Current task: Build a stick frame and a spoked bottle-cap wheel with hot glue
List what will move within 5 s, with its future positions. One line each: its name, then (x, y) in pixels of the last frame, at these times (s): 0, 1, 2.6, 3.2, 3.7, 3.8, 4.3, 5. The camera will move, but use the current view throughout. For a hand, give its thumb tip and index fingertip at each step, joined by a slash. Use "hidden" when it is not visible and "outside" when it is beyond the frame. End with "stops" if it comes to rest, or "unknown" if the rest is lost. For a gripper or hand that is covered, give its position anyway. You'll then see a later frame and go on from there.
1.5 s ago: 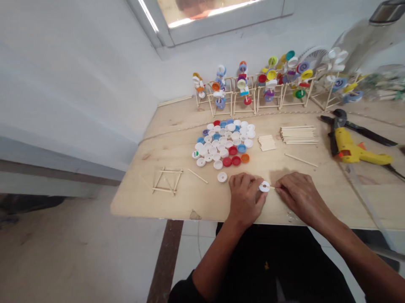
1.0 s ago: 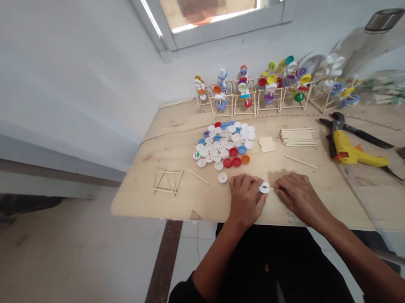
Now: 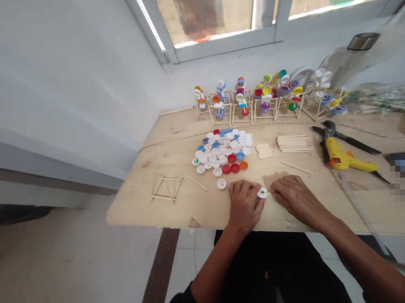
yellow hot glue gun: (343, 158) (343, 158) (298, 206) (297, 206) (296, 206) (297, 206) (298, 207) (347, 210)
short wooden spoke stick: (270, 193) (287, 180) stops
right hand: (273, 192)/(274, 196) (346, 168)/(349, 162) (294, 214)/(298, 213) (291, 214)/(295, 215) (292, 214)/(294, 214) (292, 214)/(294, 215) (294, 214)/(295, 213) (328, 220)/(313, 209)

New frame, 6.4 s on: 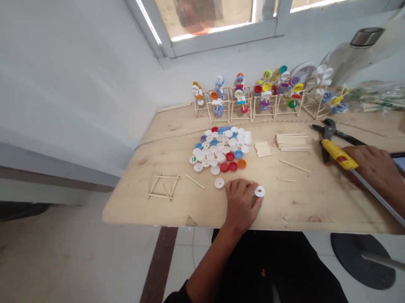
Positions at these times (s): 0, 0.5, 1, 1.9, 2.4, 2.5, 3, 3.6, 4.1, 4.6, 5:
short wooden spoke stick: (286, 179) (286, 179) (283, 179) (268, 190) stops
left hand: (260, 197)/(259, 188) (260, 197)/(259, 188) (260, 197)/(259, 188) (261, 196)/(259, 188) (261, 196)/(259, 188) (260, 196)/(259, 188) (260, 196)/(259, 188) (261, 196)/(259, 188) (260, 200)/(259, 187) (266, 211)/(264, 192) (267, 211)/(264, 192)
right hand: (344, 161)/(343, 154) (348, 167)/(346, 152) (286, 179)/(288, 181) (271, 191)/(271, 194) (271, 191)/(271, 194) (271, 191)/(271, 194) (270, 191)/(271, 194) (270, 190)/(270, 193) (281, 197)/(275, 191) (278, 202)/(270, 195) (278, 202)/(270, 195)

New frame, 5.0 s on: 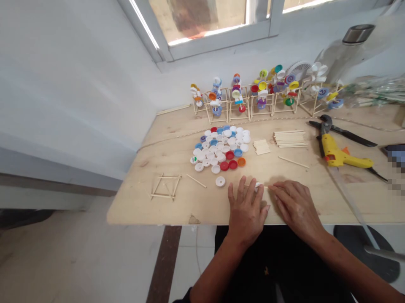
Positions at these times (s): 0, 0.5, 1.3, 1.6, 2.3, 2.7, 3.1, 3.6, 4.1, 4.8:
short wooden spoke stick: (266, 187) (268, 186) (268, 187) (268, 187) (268, 188) (268, 188) (268, 188) (268, 188) (270, 188) (258, 181)
left hand: (267, 206)/(263, 188) (262, 205)/(259, 185) (268, 208)/(258, 185) (269, 209)/(260, 186) (269, 209)/(261, 186) (270, 209)/(261, 186) (270, 209)/(261, 186) (269, 208)/(261, 186) (269, 208)/(261, 186) (251, 202)/(256, 189)
right hand: (278, 196)/(270, 190) (280, 196)/(272, 189) (280, 197)/(272, 188) (279, 197)/(271, 189) (279, 198)/(271, 189) (279, 198)/(271, 190) (279, 197)/(271, 189) (279, 198)/(272, 190) (284, 198)/(276, 188) (281, 208)/(273, 200)

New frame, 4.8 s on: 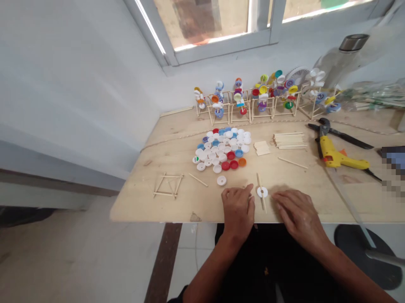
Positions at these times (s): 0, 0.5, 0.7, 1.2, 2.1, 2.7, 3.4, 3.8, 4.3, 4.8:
left hand: (251, 200)/(256, 188) (260, 197)/(260, 190) (259, 198)/(259, 190) (258, 199)/(260, 189) (259, 199)/(258, 189) (251, 198)/(255, 190) stops
right hand: (280, 206)/(272, 199) (268, 197)/(266, 191) (268, 197)/(266, 191) (267, 198)/(264, 190) (267, 198)/(263, 188) (271, 159)/(266, 156) (265, 144)/(260, 144) (260, 141)/(261, 144) (262, 143)/(262, 144) (268, 141)/(269, 142)

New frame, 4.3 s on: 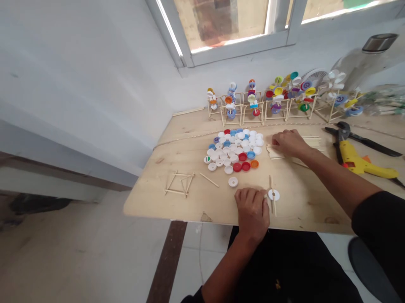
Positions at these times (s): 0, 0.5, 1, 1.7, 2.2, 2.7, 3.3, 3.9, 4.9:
small bunch of short wooden sticks: hidden (279, 143) (271, 163) (274, 168) (274, 168) (274, 168) (274, 168) (274, 168) (269, 176)
right hand: (275, 146)/(275, 147) (283, 143)/(283, 145) (281, 165)/(282, 165) (283, 149)/(282, 151) (274, 137)/(276, 133) (272, 132)/(270, 133) (276, 140)/(275, 142) (272, 152)/(272, 156) (274, 183)/(274, 188)

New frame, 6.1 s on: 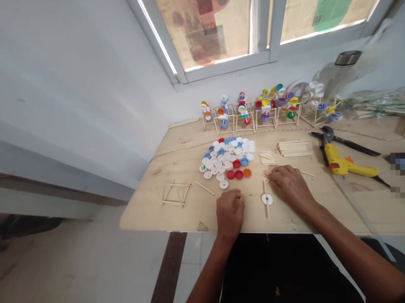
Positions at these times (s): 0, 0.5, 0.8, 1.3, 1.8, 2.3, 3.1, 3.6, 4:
yellow hot glue gun: (342, 164) (342, 164) (342, 164) (342, 164) (342, 164) (336, 161) (358, 166) (295, 215) (295, 215)
short wooden stick: hidden hidden hidden hidden hidden (256, 199) (249, 192) (251, 196) (253, 195)
small bunch of short wooden sticks: (267, 175) (268, 178) (269, 174) (269, 168) stops
left hand: (239, 197)/(243, 198) (258, 201)/(261, 201) (258, 200)/(262, 201) (259, 201)/(263, 202) (256, 201)/(260, 201) (251, 197)/(256, 200) (250, 195)/(252, 190) (253, 200)/(256, 198) (253, 201)/(256, 200)
right hand: (273, 179)/(269, 179) (274, 180)/(275, 183) (274, 173)/(275, 176) (276, 169)/(273, 169) (324, 173)/(320, 168) (347, 172)/(347, 159) (343, 176)/(335, 171) (288, 227)/(284, 218) (286, 224)/(284, 218)

